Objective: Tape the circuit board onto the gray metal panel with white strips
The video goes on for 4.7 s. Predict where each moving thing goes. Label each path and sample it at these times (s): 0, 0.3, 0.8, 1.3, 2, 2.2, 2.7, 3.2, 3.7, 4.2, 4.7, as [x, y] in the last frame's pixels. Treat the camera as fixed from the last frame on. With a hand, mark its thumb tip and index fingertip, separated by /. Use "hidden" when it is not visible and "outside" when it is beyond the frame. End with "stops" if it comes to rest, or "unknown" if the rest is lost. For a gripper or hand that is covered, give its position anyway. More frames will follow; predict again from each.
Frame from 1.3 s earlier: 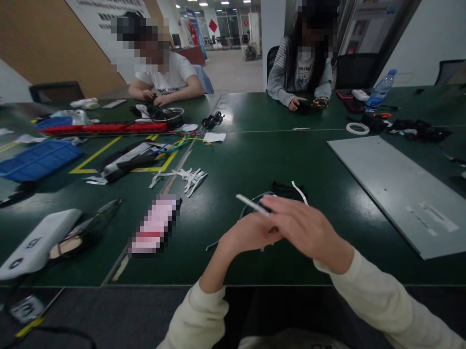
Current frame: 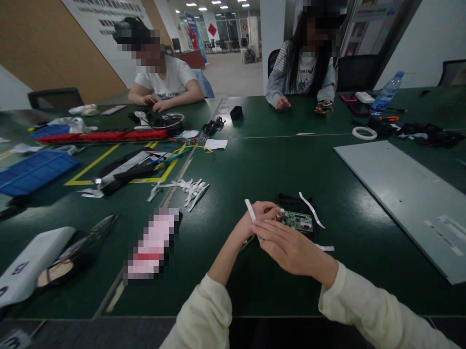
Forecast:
gray metal panel: [414, 198] [414, 198] [414, 198] [424, 196] [399, 195] [385, 198] [348, 211] [318, 224] [315, 226] [313, 225] [323, 229]
green circuit board in black bracket: [296, 220] [296, 220] [296, 220] [296, 220] [301, 219] [302, 217] [300, 211] stops
white tape strip: [253, 215] [257, 227] [260, 227] [263, 226] [264, 226] [262, 224] [257, 223] [257, 221] [264, 222] stops
white tape strip: [312, 210] [312, 210] [312, 210] [312, 210] [313, 208] [313, 204] [310, 192] [309, 189] [308, 195] [310, 198] [312, 196]
white tape strip: [325, 248] [325, 248] [325, 248] [325, 248] [316, 243] [318, 240] [318, 231] [317, 226] stops
left hand: [280, 211]/[281, 217] [284, 212]/[285, 219] [284, 212]/[286, 199] [291, 240]/[295, 192] [290, 235]/[296, 195] [291, 234]/[296, 191] [288, 226]/[289, 182] [290, 222]/[288, 179] [292, 226]/[290, 186] stops
right hand: [266, 248]/[256, 244] [267, 258]/[257, 239] [272, 249]/[263, 212] [375, 185]/[383, 181] [358, 189]/[364, 182] [347, 194]/[351, 183] [317, 223]/[313, 202] [307, 267]/[292, 238] [309, 283]/[289, 265] [308, 282]/[289, 265] [348, 198]/[338, 193]

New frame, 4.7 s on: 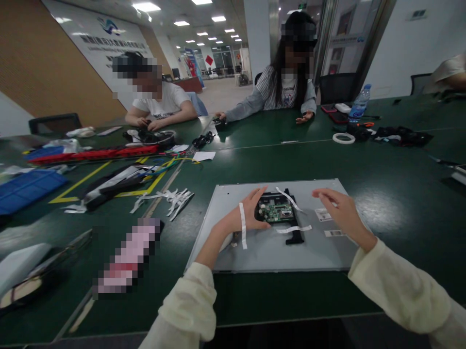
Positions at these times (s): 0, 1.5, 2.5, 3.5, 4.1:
green circuit board in black bracket: [277, 211] [281, 209] [281, 209] [288, 211] [287, 210]
white tape strip: [243, 226] [238, 225] [183, 305] [273, 215] [273, 215]
white tape strip: [290, 199] [294, 198] [294, 198] [292, 197] [284, 190]
left hand: [270, 229]/[267, 188] [264, 228]/[263, 187] [216, 263]/[217, 244] [280, 197]/[286, 188] [280, 200]/[282, 184]
right hand: [320, 197]/[312, 194] [315, 203]/[310, 199] [313, 207]/[308, 199] [305, 209]/[299, 206] [309, 197]/[300, 194]

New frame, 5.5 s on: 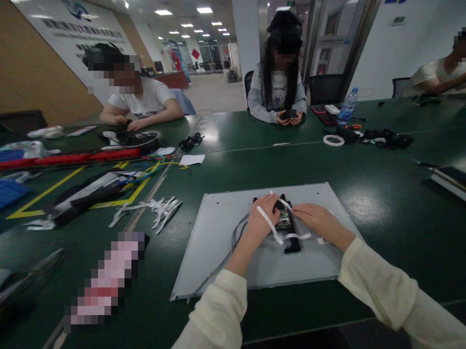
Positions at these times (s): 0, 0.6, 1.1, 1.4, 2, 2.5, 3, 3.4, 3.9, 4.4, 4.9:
white tape strip: [270, 224] [271, 224] [271, 223] [270, 222] [263, 220] [263, 252] [274, 261] [281, 260] [282, 262] [281, 263] [279, 259]
left hand: [275, 208]/[280, 198] [275, 209]/[280, 198] [275, 209]/[280, 198] [274, 209]/[278, 197] [271, 203]/[275, 190] [275, 222]/[281, 215] [288, 236]/[291, 241] [286, 234]/[286, 240] [285, 237]/[285, 240] [284, 236]/[285, 239] [285, 238]/[280, 237]
right hand: [302, 217]/[292, 215] [304, 221]/[294, 217] [305, 220]/[294, 216] [306, 220]/[295, 217] [315, 225]/[309, 223] [307, 230]/[304, 224] [309, 229]/[307, 225] [309, 230]/[303, 226] [304, 232]/[300, 228] [307, 232]/[301, 228] [306, 233]/[303, 225]

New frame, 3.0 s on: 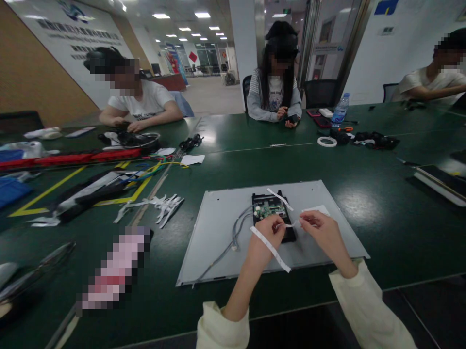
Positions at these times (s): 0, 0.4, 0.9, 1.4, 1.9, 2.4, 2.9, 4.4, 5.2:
white tape strip: [271, 248] [277, 249] [278, 250] [277, 251] [276, 248] [265, 255] [249, 260] [237, 215] [238, 222]
left hand: [283, 226]/[286, 231] [282, 226]/[282, 231] [281, 228]/[281, 231] [280, 228]/[281, 231] [281, 230]/[276, 229] [268, 235]/[269, 234] [266, 235]/[264, 238] [235, 234]/[242, 212] [240, 229]/[242, 212]
right hand: [302, 219]/[300, 217] [302, 221]/[297, 218] [298, 223]/[294, 220] [300, 223]/[296, 221] [300, 224]/[298, 218] [302, 239]/[294, 223] [274, 272]/[269, 276] [245, 230]/[243, 227] [239, 279]/[240, 240]

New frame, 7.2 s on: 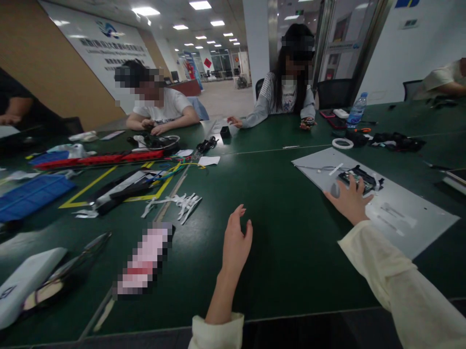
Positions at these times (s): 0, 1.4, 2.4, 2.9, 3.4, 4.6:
gray metal panel: [368, 197] [383, 195] stops
green circuit board in black bracket: [360, 179] hidden hidden [378, 170] [347, 167] [273, 222]
white tape strip: [371, 172] hidden hidden hidden [367, 161] [286, 207]
white tape strip: hidden hidden hidden [407, 174] hidden [292, 238]
left hand: [249, 222]/[244, 206] [253, 224]/[250, 206] [255, 226]/[252, 208] [257, 226]/[256, 211] [256, 227]/[260, 218] [268, 201]/[268, 207]

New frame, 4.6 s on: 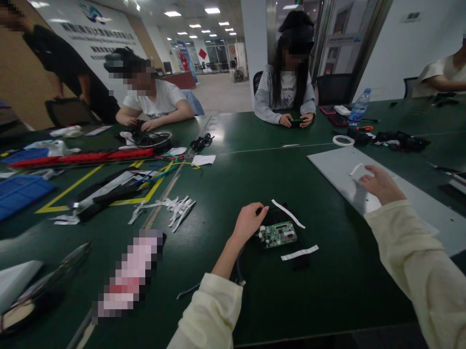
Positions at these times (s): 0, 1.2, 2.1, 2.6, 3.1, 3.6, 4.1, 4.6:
white tape strip: [356, 170] [352, 169] [358, 168] [362, 151] [239, 215] [242, 229] [249, 227] [274, 223]
left hand: [269, 207]/[268, 213] [268, 208]/[267, 214] [268, 208]/[268, 213] [268, 208]/[267, 214] [265, 214]/[267, 216] [269, 208]/[266, 216] [269, 208]/[266, 216] [255, 203]/[261, 196]

